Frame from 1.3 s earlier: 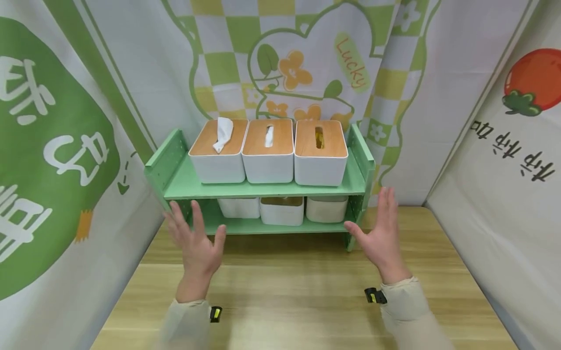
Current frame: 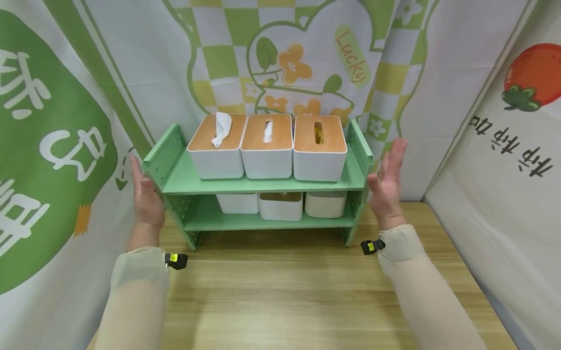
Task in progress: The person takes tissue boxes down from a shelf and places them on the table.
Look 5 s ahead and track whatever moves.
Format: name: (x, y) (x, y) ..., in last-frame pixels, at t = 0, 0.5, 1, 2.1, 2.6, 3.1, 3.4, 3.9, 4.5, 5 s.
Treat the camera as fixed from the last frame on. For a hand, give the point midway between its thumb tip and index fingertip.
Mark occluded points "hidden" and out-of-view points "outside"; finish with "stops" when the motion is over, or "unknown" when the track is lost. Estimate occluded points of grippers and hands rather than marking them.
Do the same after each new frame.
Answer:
green two-tier shelf: (262, 189) (262, 189) (262, 188) (275, 195) (280, 195) (288, 194) (293, 191) (296, 187) stops
white tissue box with wooden lid and yellow slot: (319, 147) (319, 147) (319, 147) (334, 153) (340, 154) (348, 151) (352, 150) stops
white tissue box with wooden lid and short tissue tuft: (267, 146) (267, 146) (267, 146) (281, 150) (286, 151) (294, 149) (299, 148) (302, 144) stops
right hand: (379, 156) (362, 149) (360, 151) (380, 157) (386, 158) (394, 155) (397, 153) stops

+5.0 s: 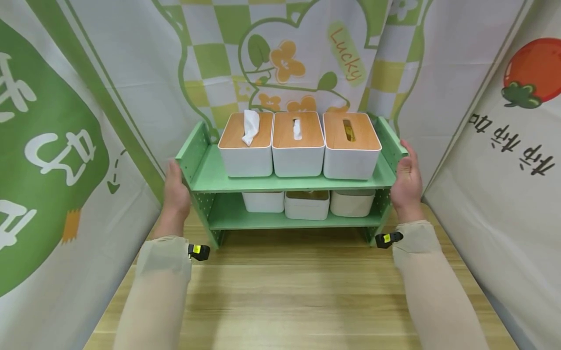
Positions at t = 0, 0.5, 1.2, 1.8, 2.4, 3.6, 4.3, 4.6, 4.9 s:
white tissue box with wooden lid and yellow slot: (351, 145) (351, 145) (351, 145) (351, 145) (351, 145) (353, 152) (354, 154) stops
left hand: (167, 158) (177, 146) stops
right hand: (394, 148) (395, 148) (394, 148) (395, 145) (345, 149) (349, 157) (354, 161) (357, 164) (357, 166)

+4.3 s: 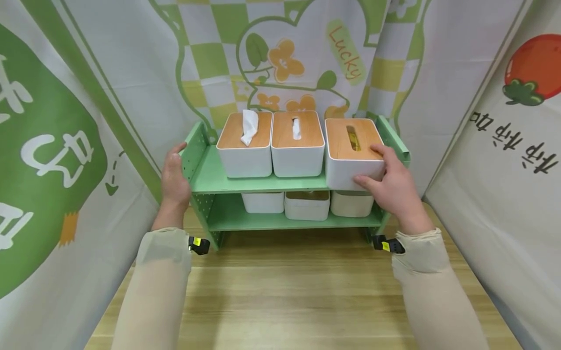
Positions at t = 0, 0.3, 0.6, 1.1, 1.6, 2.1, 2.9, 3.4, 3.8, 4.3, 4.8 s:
white tissue box with wooden lid and yellow slot: (354, 154) (355, 157) (355, 157) (357, 159) (356, 160) (358, 161) (360, 165) (360, 167) (363, 171) (366, 179) (365, 194)
right hand: (354, 161) (357, 163) (357, 165) (374, 157) (373, 158) (379, 163) (377, 163) (377, 164) (377, 168) (382, 177) (384, 194)

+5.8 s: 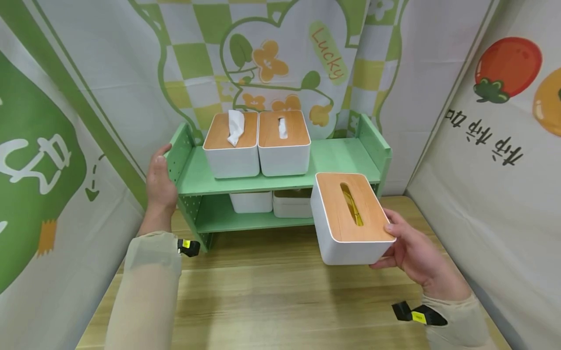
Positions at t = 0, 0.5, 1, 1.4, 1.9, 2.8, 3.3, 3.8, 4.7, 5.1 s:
white tissue box with wooden lid and yellow slot: (352, 219) (359, 229) (366, 236) (366, 246) (362, 258) (361, 263) (360, 262) (361, 262) (371, 265) (382, 263)
right hand: (368, 217) (373, 227) (379, 236) (380, 244) (375, 255) (372, 260) (345, 262) (338, 267) (348, 276) (363, 272)

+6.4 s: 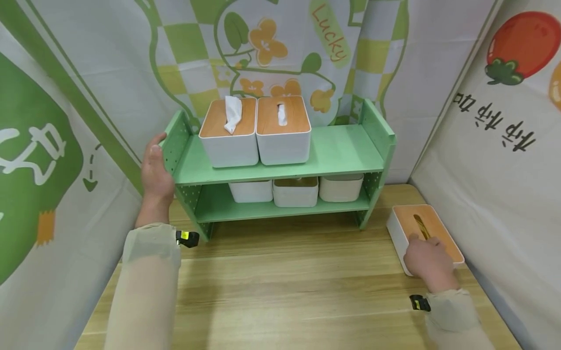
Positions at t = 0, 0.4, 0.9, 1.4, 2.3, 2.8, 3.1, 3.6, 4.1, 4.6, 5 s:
white tissue box with wooden lid and yellow slot: (423, 238) (430, 233) (434, 231) stops
right hand: (404, 241) (412, 239) (415, 236) (415, 237) (414, 235) (413, 212) (396, 195) (343, 173) (312, 159) (292, 151) (286, 145)

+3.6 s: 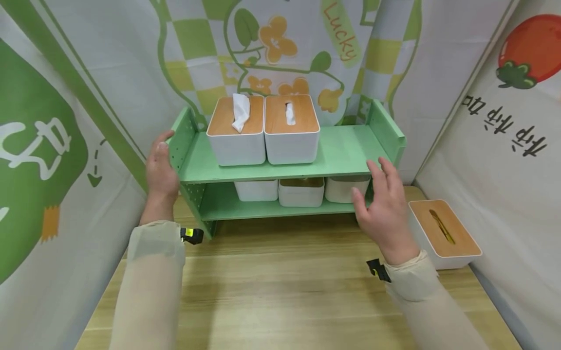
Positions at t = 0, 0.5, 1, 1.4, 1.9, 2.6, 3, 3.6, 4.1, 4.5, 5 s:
white tissue box with wooden lid and short tissue tuft: (292, 128) (292, 128) (292, 128) (292, 129) (294, 132) (298, 135) (299, 137) (301, 139) (308, 143) (314, 145) (318, 146)
right hand: (353, 174) (321, 160) (301, 151) (295, 145) (297, 146) (298, 147) (293, 146) (291, 148) (296, 153) (302, 156) (340, 134)

